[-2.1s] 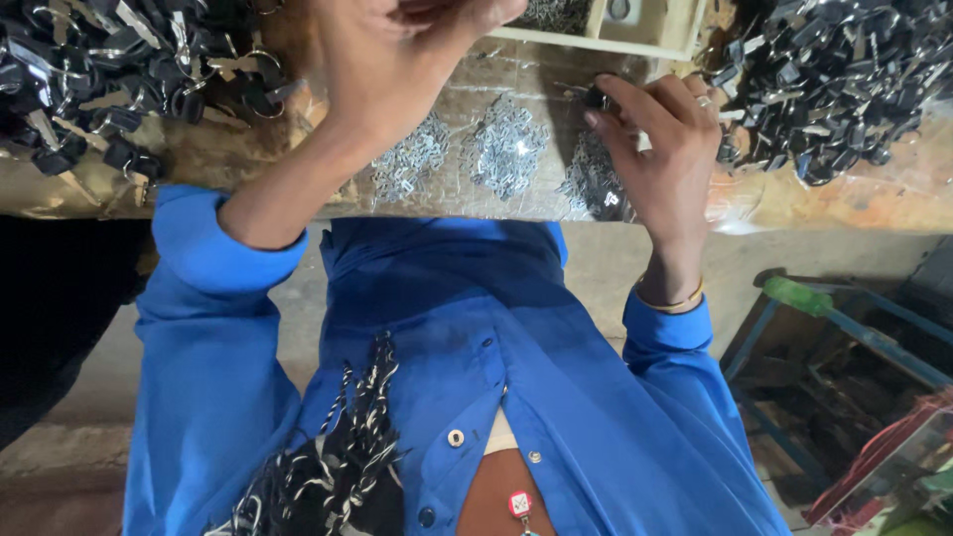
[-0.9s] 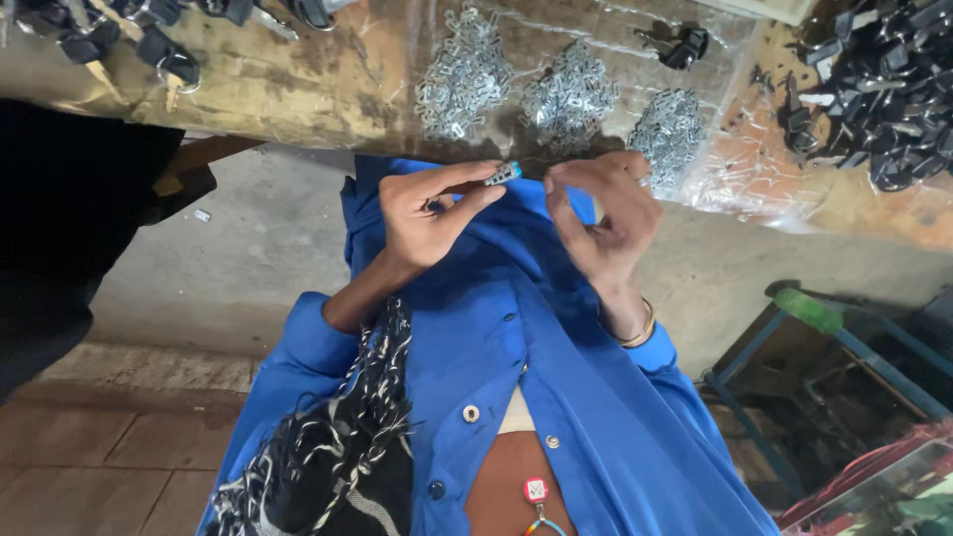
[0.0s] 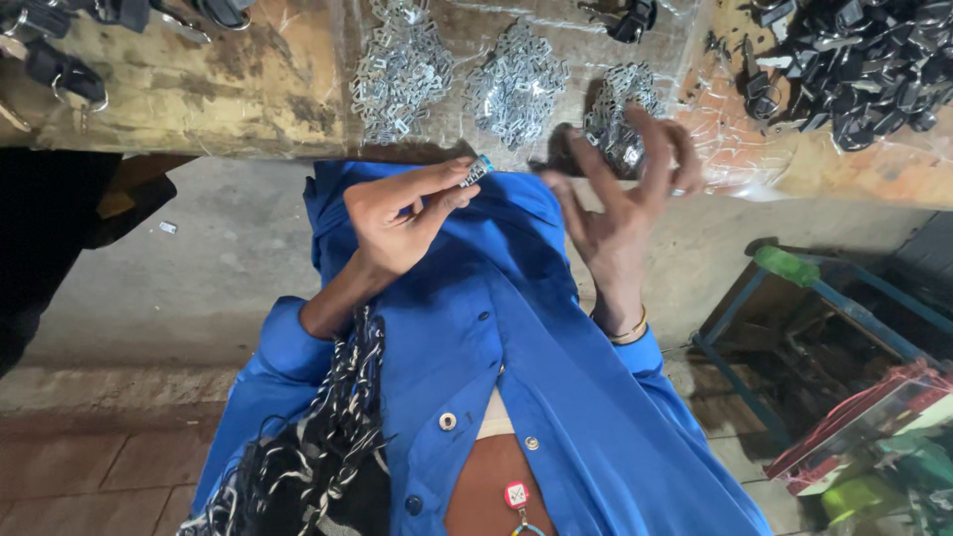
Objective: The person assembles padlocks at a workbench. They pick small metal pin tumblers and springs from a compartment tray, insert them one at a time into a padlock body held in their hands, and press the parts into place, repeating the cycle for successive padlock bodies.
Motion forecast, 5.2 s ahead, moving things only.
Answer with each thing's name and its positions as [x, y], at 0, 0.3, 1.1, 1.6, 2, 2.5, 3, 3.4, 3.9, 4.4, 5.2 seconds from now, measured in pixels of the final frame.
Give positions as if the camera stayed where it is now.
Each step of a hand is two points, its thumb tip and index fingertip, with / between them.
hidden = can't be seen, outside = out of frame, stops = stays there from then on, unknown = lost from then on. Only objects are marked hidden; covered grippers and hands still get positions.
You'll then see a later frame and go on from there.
blue-capped metal lock cylinder: [475, 171] [461, 161] [463, 159] [464, 153] [433, 151] [448, 151] [454, 150] [441, 148] [418, 153] [461, 167] [486, 194]
left hand: [461, 190]/[458, 168] [452, 181]/[443, 159] [453, 180]/[445, 159] [452, 176]/[446, 155] [422, 174]/[414, 155] [440, 173]/[431, 151] [436, 174]/[434, 152] [424, 173]/[418, 158] [406, 173]/[398, 156] [443, 191]/[441, 177] [470, 210]/[469, 196]
right hand: [546, 180]/[573, 146] [535, 187]/[552, 157] [511, 187]/[520, 175] [480, 167]/[498, 158] [466, 161]/[471, 130] [481, 157]/[484, 151] [466, 169]/[485, 135] [444, 168]/[450, 160] [454, 178]/[456, 167] [480, 186]/[503, 172] [510, 208]/[512, 186]

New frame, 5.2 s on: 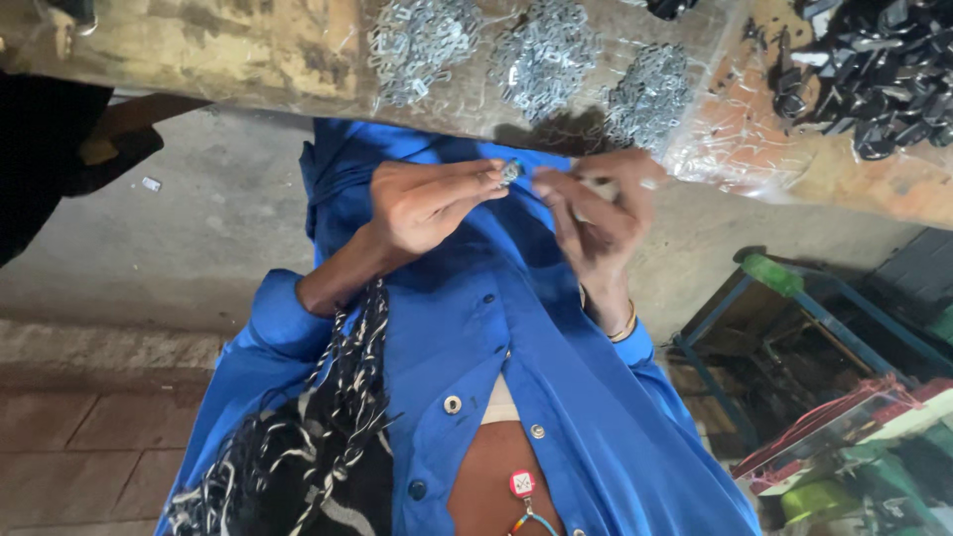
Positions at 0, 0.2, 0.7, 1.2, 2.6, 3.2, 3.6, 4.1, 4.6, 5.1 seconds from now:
blue-capped metal lock cylinder: [509, 173] [493, 159] [495, 149] [511, 162] [500, 133] [503, 156] [495, 134] [495, 154] hidden hidden
bunch of black-headed keys: [670, 6] [670, 6] [670, 6] [670, 6] [670, 6] [670, 6] [667, 204] [793, 131] outside hidden
left hand: [490, 188]/[492, 172] [470, 172]/[475, 153] [475, 168]/[474, 147] [484, 181]/[490, 163] [476, 161]/[481, 136] [499, 158]/[506, 132] [481, 144]/[489, 110] [480, 166]/[427, 154] [490, 227]/[486, 182] [559, 58]/[556, 25]
right hand: [532, 188]/[539, 166] [564, 157]/[583, 140] [498, 171]/[509, 152] [514, 182]/[535, 168] [504, 153]/[527, 149] [600, 68]/[634, 25] [636, 177]/[677, 153] [529, 185]/[521, 174] outside [765, 122]/[787, 106]

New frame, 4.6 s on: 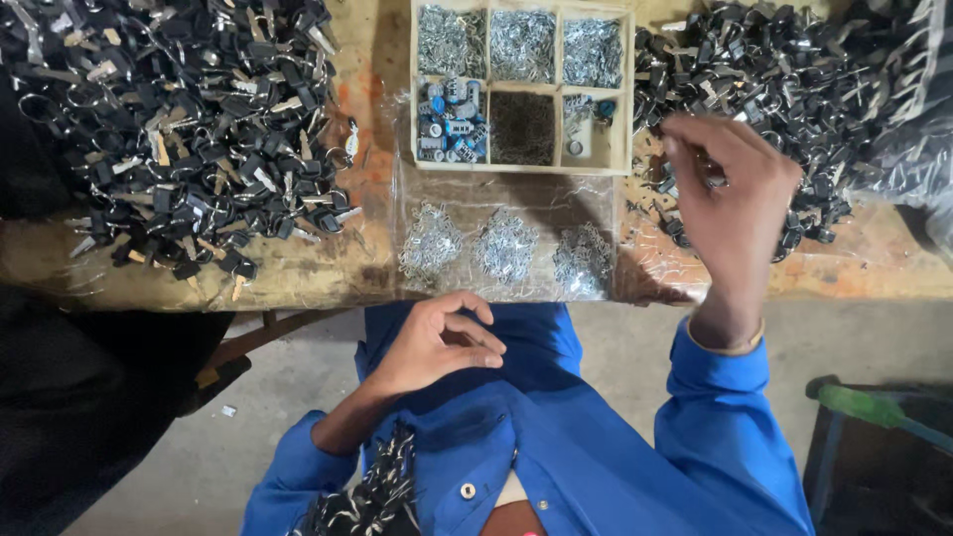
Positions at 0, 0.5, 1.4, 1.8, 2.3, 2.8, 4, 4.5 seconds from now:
bunch of black-headed keys: hidden [673, 235] [570, 197] stops
left hand: [494, 357]/[485, 325] [503, 237]/[497, 222] [580, 70]/[590, 53] unknown
right hand: [677, 147]/[680, 127] [681, 248]/[689, 235] [572, 201]/[571, 172] [529, 136]/[532, 116] [532, 119]/[537, 103] [526, 113]/[520, 112] [515, 110]/[514, 103] [530, 111]/[516, 99]

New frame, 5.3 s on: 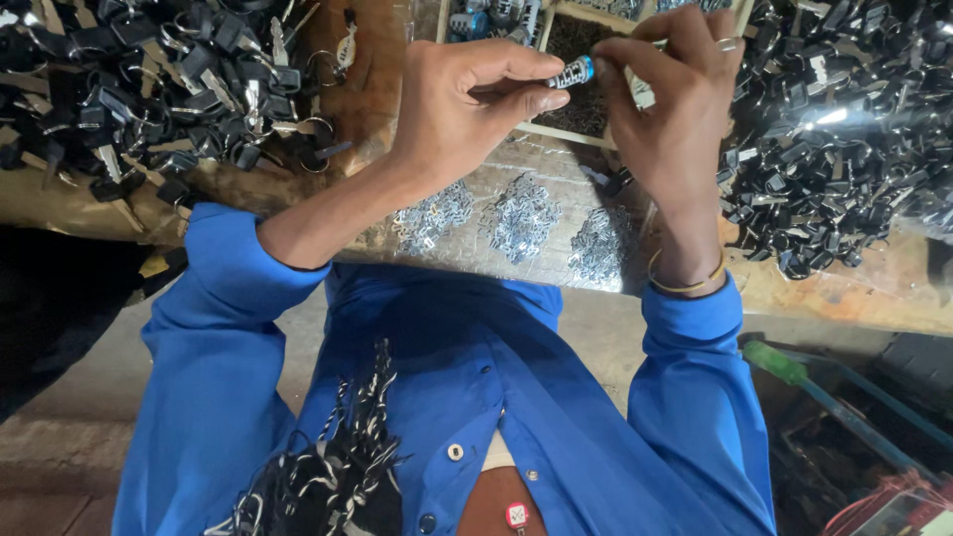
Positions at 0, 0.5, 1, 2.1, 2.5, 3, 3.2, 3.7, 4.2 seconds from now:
right hand: [612, 72]/[612, 62] [605, 69]/[619, 63] [569, 81]/[565, 70] [580, 70]/[583, 59] [579, 74]/[583, 63] [583, 66]/[584, 42] [590, 76]/[589, 65] [602, 51]/[618, 41] [585, 67]/[594, 58]

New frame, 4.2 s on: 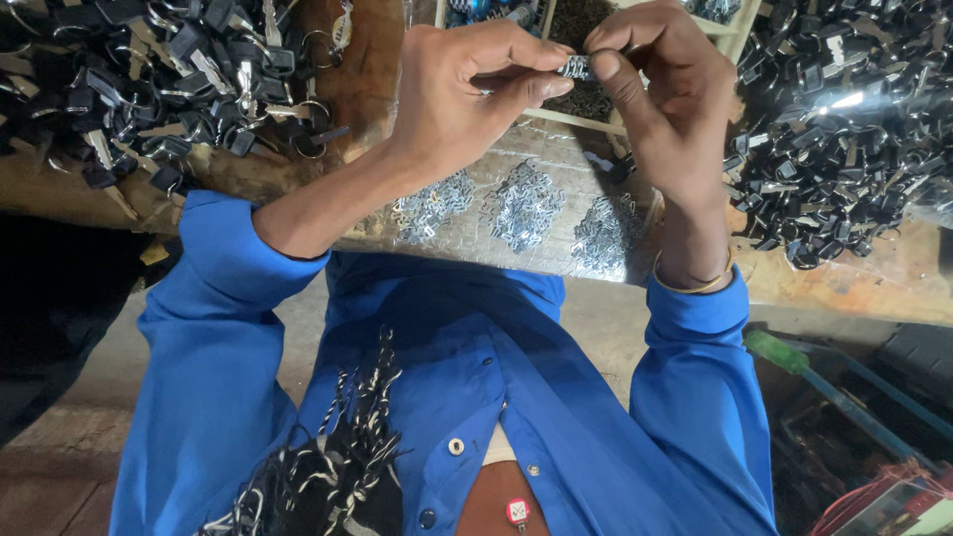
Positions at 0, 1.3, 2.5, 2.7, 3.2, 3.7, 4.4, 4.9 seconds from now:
blue-capped metal lock cylinder: [575, 67] [568, 69] [573, 57] [533, 138] [469, 268] [488, 273] stops
bunch of black-headed keys: [615, 168] [615, 168] [611, 172] [610, 179] [601, 188] stops
left hand: [556, 76]/[558, 59] [557, 83]/[558, 63] [550, 78]/[547, 56] [539, 103]/[545, 89] [458, 278]/[454, 252] [480, 288]/[477, 267] stops
right hand: [597, 59]/[606, 49] [591, 74]/[595, 60] [623, 174]/[633, 154] [607, 201]/[610, 180] [531, 293]/[564, 265] [530, 296]/[538, 294] [510, 285]/[526, 265] [540, 290]/[552, 278]

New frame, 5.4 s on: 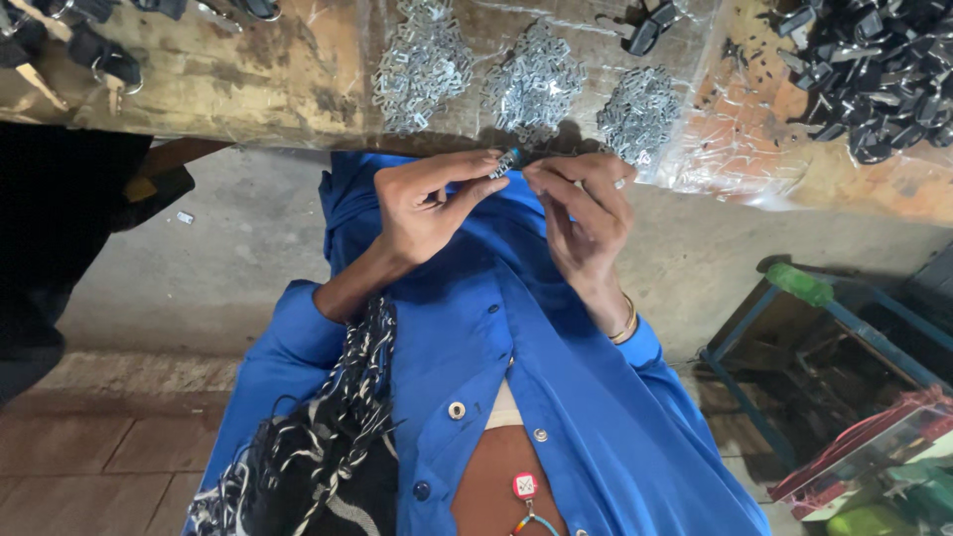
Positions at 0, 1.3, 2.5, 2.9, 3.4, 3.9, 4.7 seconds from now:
blue-capped metal lock cylinder: [505, 162] [499, 157] [476, 157] [499, 155] [465, 150] [487, 150] [471, 148]
left hand: [495, 182]/[488, 159] [489, 178]/[480, 158] [465, 177]/[455, 158] [489, 176]/[482, 153] [456, 169]/[447, 151] [479, 171]/[469, 148] [462, 167]/[452, 146]
right hand: [532, 183]/[535, 173] [532, 177]/[534, 165] [523, 170]/[532, 167] [517, 167]/[539, 154] [493, 167]/[504, 130] [509, 174]/[519, 164] [504, 169]/[506, 150]

